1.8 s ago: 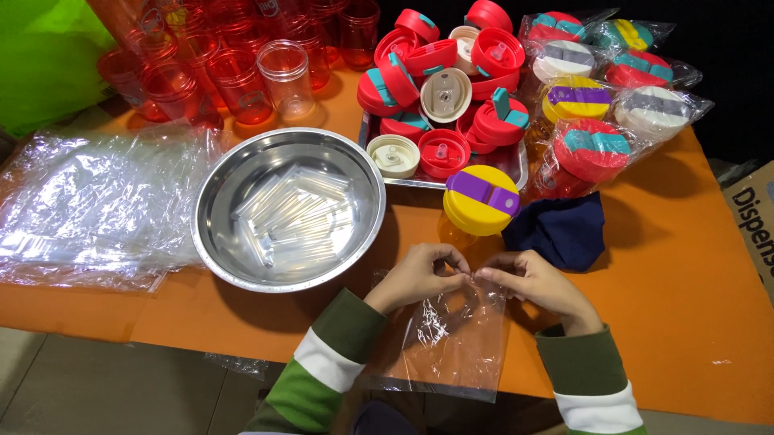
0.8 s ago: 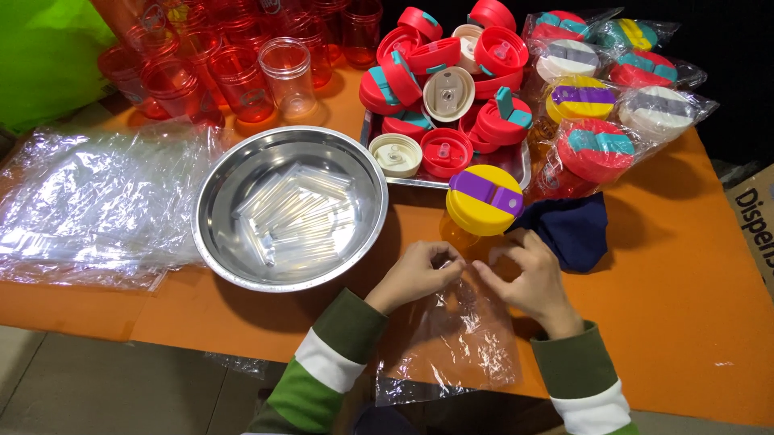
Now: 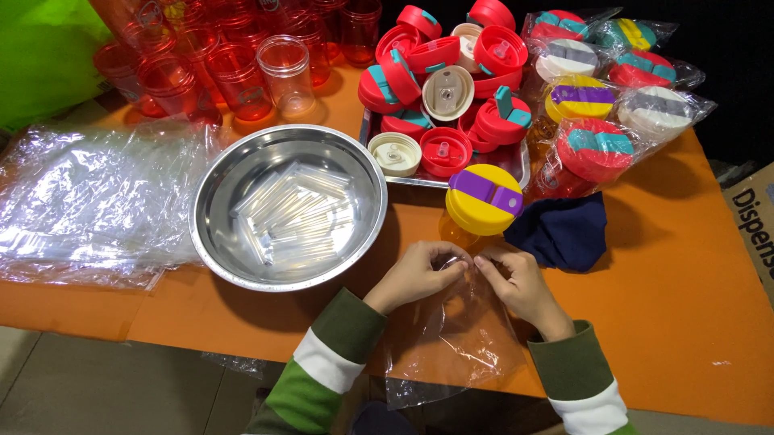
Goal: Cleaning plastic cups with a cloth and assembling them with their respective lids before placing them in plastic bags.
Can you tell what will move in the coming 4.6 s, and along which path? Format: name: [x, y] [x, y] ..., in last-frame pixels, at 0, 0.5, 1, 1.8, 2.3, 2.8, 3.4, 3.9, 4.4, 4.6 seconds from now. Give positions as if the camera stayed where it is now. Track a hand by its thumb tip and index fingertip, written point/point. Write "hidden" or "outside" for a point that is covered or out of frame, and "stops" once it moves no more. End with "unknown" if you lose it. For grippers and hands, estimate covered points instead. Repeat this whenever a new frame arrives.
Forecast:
clear plastic bag: [447, 335] [442, 329] [446, 320] [497, 286] [499, 280] [439, 295] [451, 312] [467, 326] [462, 335] [455, 340]
left hand: [465, 267]/[470, 261] [468, 268]/[468, 263] [478, 276]/[477, 259] [424, 259]/[441, 281] [459, 277]/[451, 298] [457, 345]/[442, 309] [458, 287]/[454, 262] [465, 285]/[466, 272] [470, 278]/[474, 274] [472, 281]/[475, 277]
right hand: [477, 256]/[484, 278] [474, 268]/[476, 249] [480, 305]/[470, 279] [536, 265]/[535, 270] [534, 277]/[546, 276] [512, 298]/[497, 305] [483, 288]/[494, 259] [496, 292]/[487, 264] [495, 288]/[496, 277] [488, 291]/[486, 286]

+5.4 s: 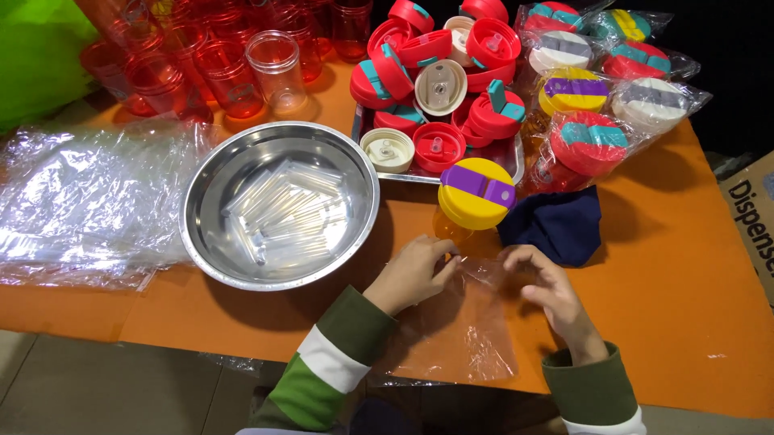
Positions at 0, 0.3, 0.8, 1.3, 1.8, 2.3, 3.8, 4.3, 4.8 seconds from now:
clear plastic bag: [453, 324] [453, 329] [458, 312] [457, 305] [456, 315] [454, 310] [463, 313] [440, 312] [442, 312]
orange cup with yellow and purple lid: [470, 208] [470, 208] [470, 208] [470, 208] [470, 208] [470, 208] [470, 208] [470, 208] [527, 215]
left hand: [458, 262]/[457, 260] [460, 267]/[455, 262] [463, 267]/[449, 262] [463, 268]/[450, 262] [460, 273]/[449, 262] [460, 265]/[447, 266] [457, 310]/[444, 276] [449, 343]/[427, 284] [504, 303]/[493, 281]
right hand: [521, 290]/[503, 268] [488, 295]/[479, 270] [546, 276]/[536, 293] [558, 264]/[533, 260] [564, 267]/[577, 243] [507, 301]/[500, 302] [533, 280]/[546, 248] [464, 227]/[510, 144] [555, 212]/[566, 158]

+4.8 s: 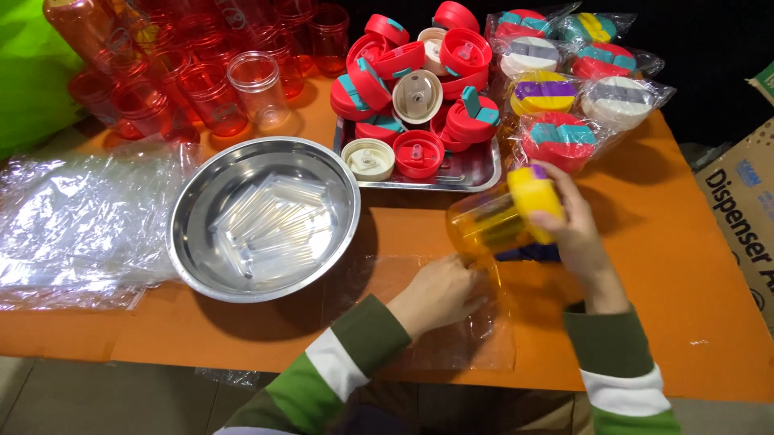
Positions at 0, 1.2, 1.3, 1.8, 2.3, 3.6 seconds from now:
orange cup with yellow and purple lid: [505, 215] [527, 260] [524, 262] [524, 264] [522, 268] [523, 278]
left hand: [489, 302]/[478, 281] [483, 300]/[469, 287] [476, 298]/[463, 287] [464, 289]/[460, 283] [462, 276]/[462, 272] [476, 269]/[476, 259]
right hand: [529, 211]/[538, 158] [579, 236]/[544, 228] [575, 236]/[543, 228] [573, 243]/[538, 223] [574, 269]/[530, 226] [564, 305]/[528, 232]

